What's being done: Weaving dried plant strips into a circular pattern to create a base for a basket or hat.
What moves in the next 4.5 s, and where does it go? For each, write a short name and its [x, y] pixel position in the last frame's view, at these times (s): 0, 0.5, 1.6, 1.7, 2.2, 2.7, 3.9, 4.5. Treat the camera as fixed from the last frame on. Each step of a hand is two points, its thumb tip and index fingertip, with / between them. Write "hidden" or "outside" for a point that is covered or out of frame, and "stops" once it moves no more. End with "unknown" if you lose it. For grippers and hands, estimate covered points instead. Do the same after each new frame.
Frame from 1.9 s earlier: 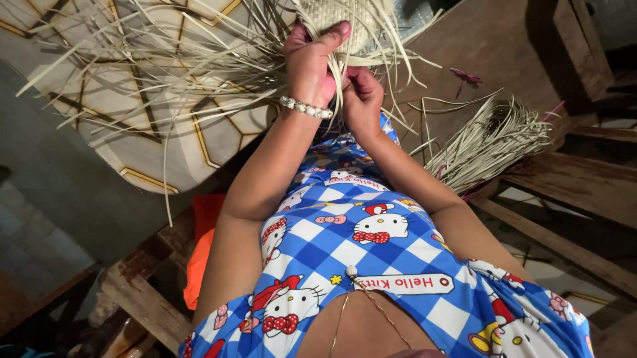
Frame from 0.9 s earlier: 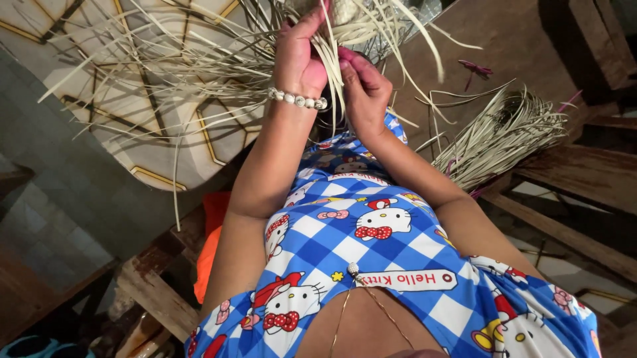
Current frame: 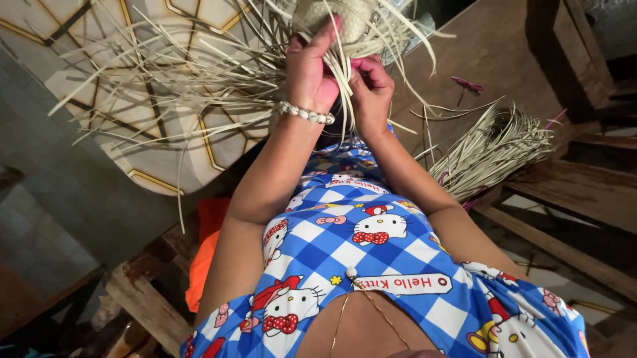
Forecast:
left hand: [332, 29]/[325, 19] [359, 43]/[334, 41] [347, 35]/[333, 30] [339, 27]/[326, 24] [326, 21]/[309, 21] [333, 26]/[328, 18] [351, 45]/[337, 38] [349, 48]/[335, 41]
right hand: [348, 69]/[348, 63] [350, 74]/[352, 80] [344, 76]/[346, 76] [345, 76]/[343, 77] [348, 73]/[342, 63] [349, 64]/[348, 60] [350, 76]/[348, 76] [342, 84]/[344, 86]

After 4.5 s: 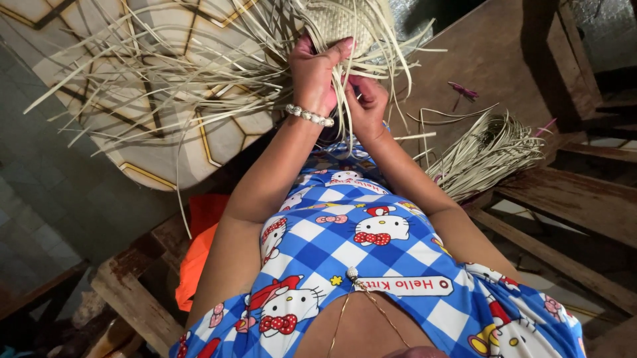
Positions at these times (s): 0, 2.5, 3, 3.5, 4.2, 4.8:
woven straw piece with loose strips: [340, 28] [322, 45] [312, 47] [324, 17] [308, 53] [292, 7]
right hand: [344, 82]/[346, 84] [313, 116]/[303, 105] [301, 105]/[292, 94] [309, 74]/[307, 66] [317, 119]/[315, 111] [439, 38]/outside

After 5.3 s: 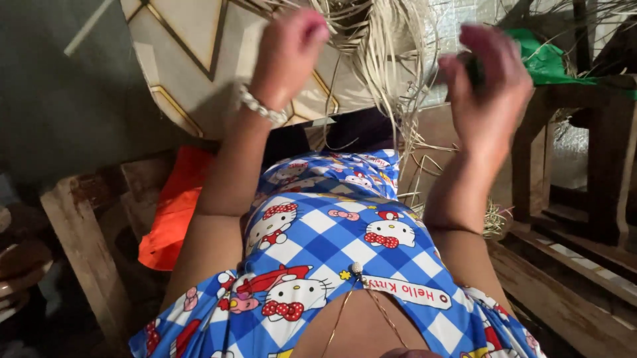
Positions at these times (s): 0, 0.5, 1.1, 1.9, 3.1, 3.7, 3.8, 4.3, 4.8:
woven straw piece with loose strips: [388, 30] [386, 26] [413, 30] [400, 31] [397, 49] [392, 25] outside outside outside
left hand: [320, 30]/[322, 36] [351, 102]/[351, 93] [373, 88]/[375, 71] [396, 156]/[398, 110] outside [343, 13]/[346, 14] outside/[326, 0] outside [276, 18]/[275, 7]
right hand: [441, 63]/[457, 38] [371, 63]/[373, 64] [380, 65]/[381, 56] [373, 87]/[371, 78] [369, 101]/[361, 92] [370, 66]/[366, 54] [359, 46]/[370, 21] [345, 51]/[344, 46] [355, 10]/outside

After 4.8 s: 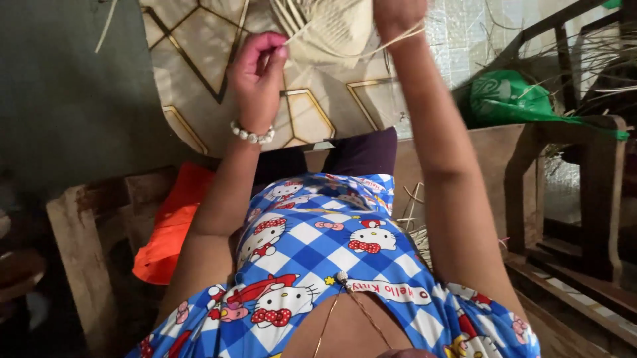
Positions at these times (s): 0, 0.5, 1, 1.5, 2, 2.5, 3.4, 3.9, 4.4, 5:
woven straw piece with loose strips: [333, 28] [357, 63] [362, 94] [365, 91] [362, 90] [373, 91] [378, 92] [381, 92] [384, 87] [381, 96]
left hand: [282, 50]/[282, 41] [315, 83]/[319, 80] [338, 106]/[341, 100] [344, 107]/[347, 102] [344, 110]/[344, 108] [351, 111]/[353, 106] [347, 101]/[359, 103] [359, 109]/[356, 105] [362, 106]/[365, 100] [365, 109]/[369, 105]
right hand: [354, 47]/[351, 19] [412, 150]/[406, 126] [391, 101]/[389, 101] [371, 112]/[373, 109] [354, 110]/[349, 117] [356, 114]/[352, 125] [374, 113]/[372, 121] [373, 109]/[371, 124] [364, 112]/[360, 116] [398, 104]/[390, 116]

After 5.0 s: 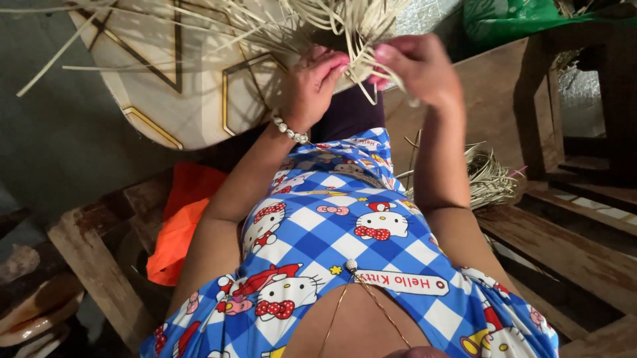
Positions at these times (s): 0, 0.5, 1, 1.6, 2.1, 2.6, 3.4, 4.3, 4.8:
woven straw piece with loose strips: [356, 45] [358, 40] [345, 30] [353, 36] [358, 53] [366, 44] [368, 51] [370, 57] [368, 58]
left hand: [344, 65]/[347, 59] [345, 58]/[347, 52] [350, 57]/[340, 53] [354, 56]/[349, 59] [357, 67]/[351, 66] [355, 63]/[353, 65] [378, 65]/[357, 71] [371, 64]/[365, 62] [375, 76]/[365, 66]
right hand: [376, 50]/[372, 66] [357, 61]/[363, 68] [341, 33]/[336, 47] [354, 42]/[352, 44] [342, 10]/[337, 10] [375, 70]/[380, 75] [364, 31]/[362, 45] [374, 48]/[371, 44] [352, 9]/[355, 27]

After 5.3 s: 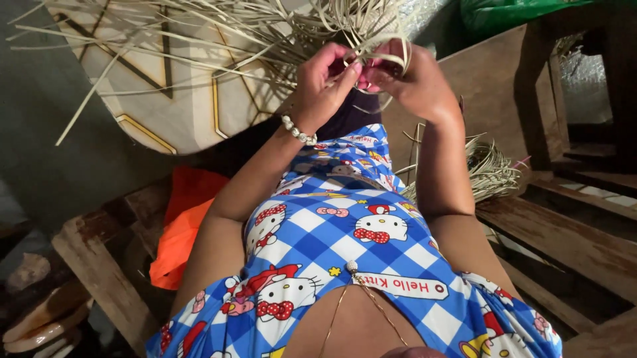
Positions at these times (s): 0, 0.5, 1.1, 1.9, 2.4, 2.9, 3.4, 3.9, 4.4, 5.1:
woven straw piece with loose strips: [360, 48] [352, 32] [332, 30] [345, 53] [347, 53] [348, 52] [356, 50] [361, 43] [353, 54] [353, 53]
left hand: [358, 67]/[357, 65] [334, 52]/[343, 46] [307, 39]/[311, 33] [347, 64]/[344, 63] [351, 64]/[350, 44] [358, 61]/[353, 52] [343, 57]/[343, 53] [349, 53]/[351, 48] [362, 59]/[358, 46] [359, 59]/[355, 71]
right hand: [363, 73]/[370, 70] [364, 26]/[383, 19] [323, 50]/[329, 50] [325, 21]/[318, 12] [352, 46]/[355, 50] [376, 50]/[354, 49] [364, 69]/[364, 61] [358, 74]/[356, 62] [351, 32]/[347, 37] [362, 51]/[362, 50]

